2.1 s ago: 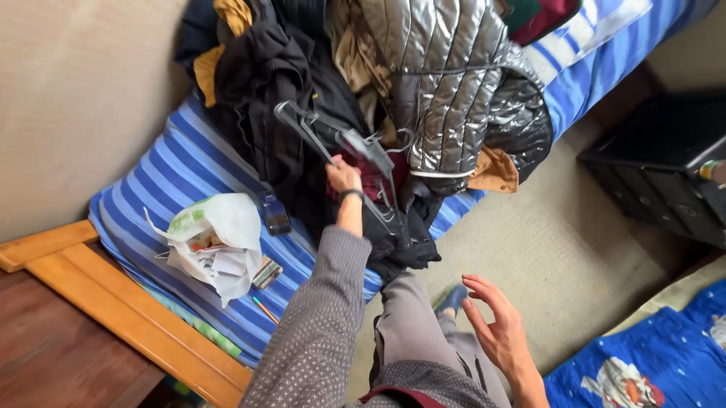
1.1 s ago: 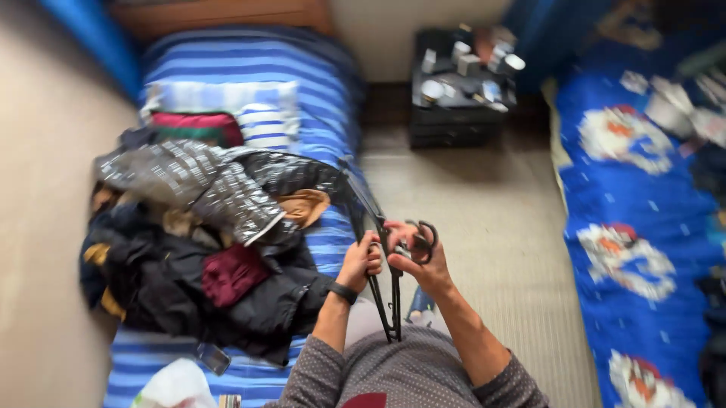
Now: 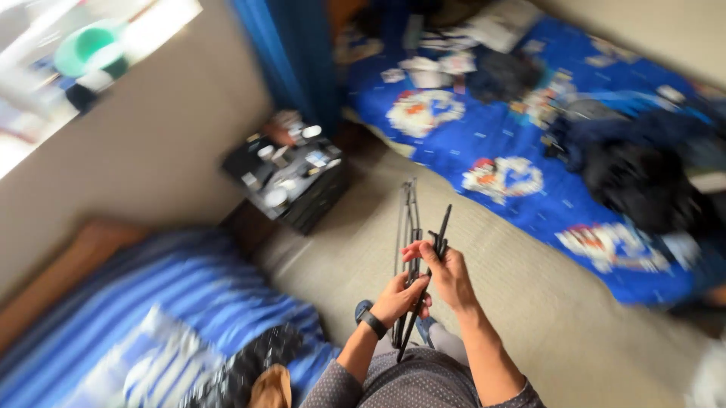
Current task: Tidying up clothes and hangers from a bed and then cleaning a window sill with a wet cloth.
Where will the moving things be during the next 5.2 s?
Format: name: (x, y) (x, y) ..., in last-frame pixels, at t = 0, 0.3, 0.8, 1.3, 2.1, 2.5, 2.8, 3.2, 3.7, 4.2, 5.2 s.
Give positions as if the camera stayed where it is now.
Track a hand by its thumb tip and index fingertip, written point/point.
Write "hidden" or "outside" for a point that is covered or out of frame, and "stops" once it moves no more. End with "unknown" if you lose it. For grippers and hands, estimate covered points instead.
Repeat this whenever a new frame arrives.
bunch of black clothes hangers: (414, 270) (460, 284) (555, 305) (587, 285) outside outside (702, 145) (676, 134) stops
left hand: (429, 276)/(427, 280) (472, 305)/(464, 303) (564, 315)/(563, 316) (617, 295)/(613, 302) outside outside outside/(699, 156) (690, 193)/(676, 181) (602, 313)/(585, 304) (574, 312)/(535, 301) (586, 88)/(562, 77)
right hand: (423, 243)/(408, 248) (469, 269)/(454, 283) (596, 317)/(580, 306) (650, 332)/(638, 306) outside/(723, 226) outside (715, 174)/(705, 175) (702, 179)/(667, 175) (643, 200)/(617, 190) (627, 217)/(609, 184) (674, 90)/(688, 83)

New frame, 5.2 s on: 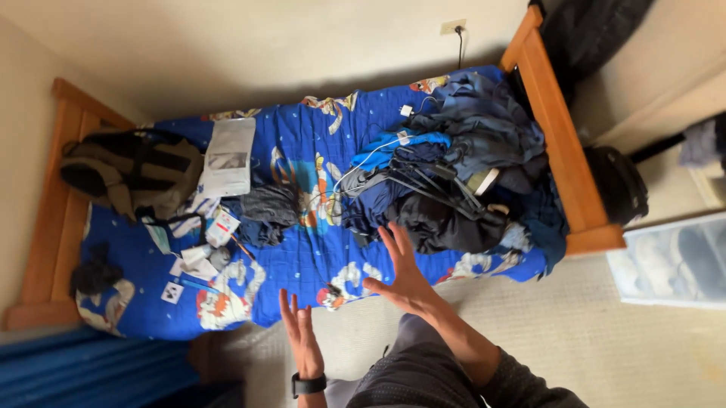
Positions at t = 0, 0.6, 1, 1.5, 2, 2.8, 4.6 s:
left hand: (301, 311)/(280, 291) (264, 389)/(230, 354) (297, 341)/(273, 318) (306, 307)/(293, 291) (297, 308)/(294, 291) (331, 304)/(324, 283) outside
right hand: (363, 281)/(379, 227) outside/(312, 353) (313, 344)/(336, 306) (333, 289)/(337, 282) (335, 291)/(336, 284) (367, 284)/(374, 268) outside

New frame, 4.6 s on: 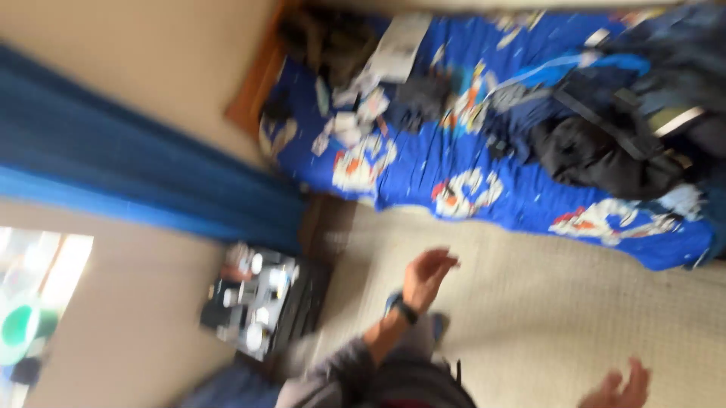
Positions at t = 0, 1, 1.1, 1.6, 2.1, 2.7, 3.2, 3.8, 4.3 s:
left hand: (451, 264)/(450, 254) outside outside outside outside outside outside outside outside
right hand: (619, 369)/(641, 361) outside outside outside outside outside outside outside outside

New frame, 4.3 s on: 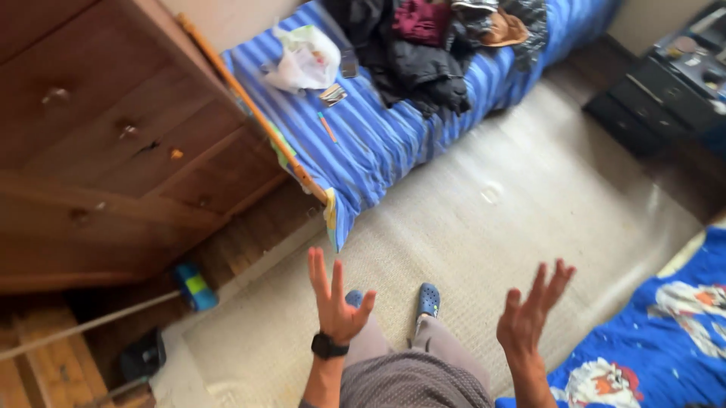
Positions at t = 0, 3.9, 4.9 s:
left hand: (372, 294)/(337, 263) (364, 127)/(336, 100) outside

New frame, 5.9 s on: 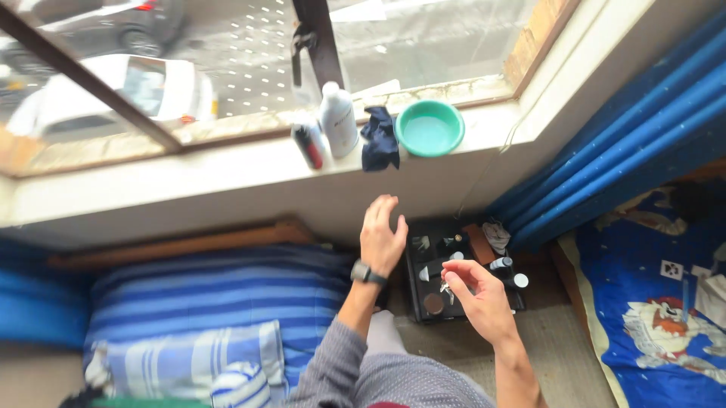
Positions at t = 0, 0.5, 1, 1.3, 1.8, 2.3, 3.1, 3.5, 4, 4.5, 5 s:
dark navy cloth: (379, 139) (381, 143) (414, 169) (439, 130) (427, 137) (426, 142) (420, 164) (418, 162) (423, 169) (420, 169) (410, 152)
green plastic bowl: (430, 129) (430, 129) (430, 129) (430, 129) (430, 129) (432, 133) (431, 149) (431, 154) (434, 159) (434, 157) (421, 138)
left hand: (400, 218)/(397, 201) (389, 167)/(383, 148) (416, 192)/(412, 172) (410, 180)/(398, 158) (401, 175)/(394, 165) (421, 149)/(402, 141) (419, 171)/(412, 155) (420, 176)/(413, 159) (423, 181)/(417, 164) (421, 180)/(416, 163) (410, 160)/(406, 146)
right hand: (448, 277)/(442, 272) (420, 225)/(419, 221) (409, 174)/(428, 156) (433, 130)/(451, 117) (422, 144)/(432, 131) (433, 146)/(435, 135) (420, 163)/(422, 156) (421, 173)/(418, 162) (428, 164)/(424, 164) (417, 166)/(423, 170) (415, 159)/(412, 148)

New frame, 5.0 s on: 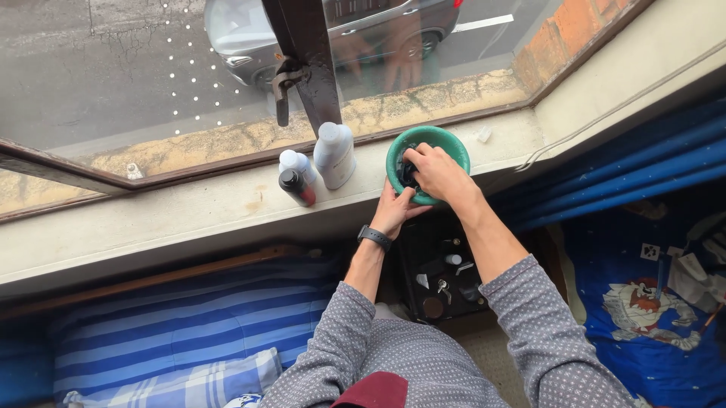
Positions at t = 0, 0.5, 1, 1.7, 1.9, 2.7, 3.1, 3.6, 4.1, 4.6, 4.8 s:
dark navy cloth: (410, 170) (409, 161) (406, 163) (405, 163) (410, 157) (435, 120) (441, 123) (434, 113) (435, 109) (433, 122) (420, 124)
left hand: (415, 189)/(407, 169) (411, 182)/(403, 161) (412, 180)/(400, 159) (410, 173)/(389, 162) (406, 178)/(377, 168) (444, 144)/(435, 124) (432, 166)/(426, 136) (432, 144)/(419, 108) (421, 143)/(422, 138) (429, 117)/(440, 100) (413, 124)/(418, 104)
right hand: (414, 175)/(410, 162) (411, 164)/(415, 158) (408, 161)/(413, 158) (402, 158)/(410, 157) (410, 145)/(414, 141) (450, 83)/(450, 87) (491, 76)/(488, 81) (452, 72)/(454, 67) unknown

